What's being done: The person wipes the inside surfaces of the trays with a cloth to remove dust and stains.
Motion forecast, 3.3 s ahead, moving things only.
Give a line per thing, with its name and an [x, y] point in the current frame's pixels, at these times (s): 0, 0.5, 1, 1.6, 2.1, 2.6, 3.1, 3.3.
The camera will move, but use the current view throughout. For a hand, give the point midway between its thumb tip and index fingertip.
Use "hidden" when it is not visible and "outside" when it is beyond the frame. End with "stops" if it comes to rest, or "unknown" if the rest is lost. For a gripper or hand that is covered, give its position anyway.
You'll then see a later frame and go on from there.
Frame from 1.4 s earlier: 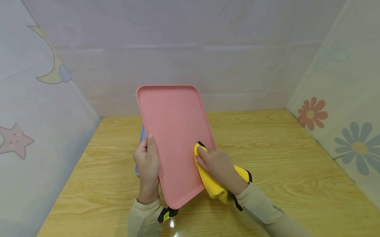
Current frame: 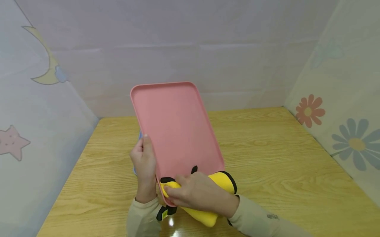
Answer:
pink rectangular tray: [175, 138] [175, 138] [173, 137] [167, 138] [169, 141] [173, 145] [184, 149] hidden
yellow cloth with black trim: [201, 199] [204, 202] [220, 196] [234, 184] [239, 182] [241, 184] [247, 180] hidden
left hand: [154, 140] [153, 141] [149, 139] [144, 139] [147, 138] [149, 139] [160, 143] unknown
right hand: [172, 195] [177, 201] [195, 190] [213, 174] [218, 171] [220, 167] [227, 159] unknown

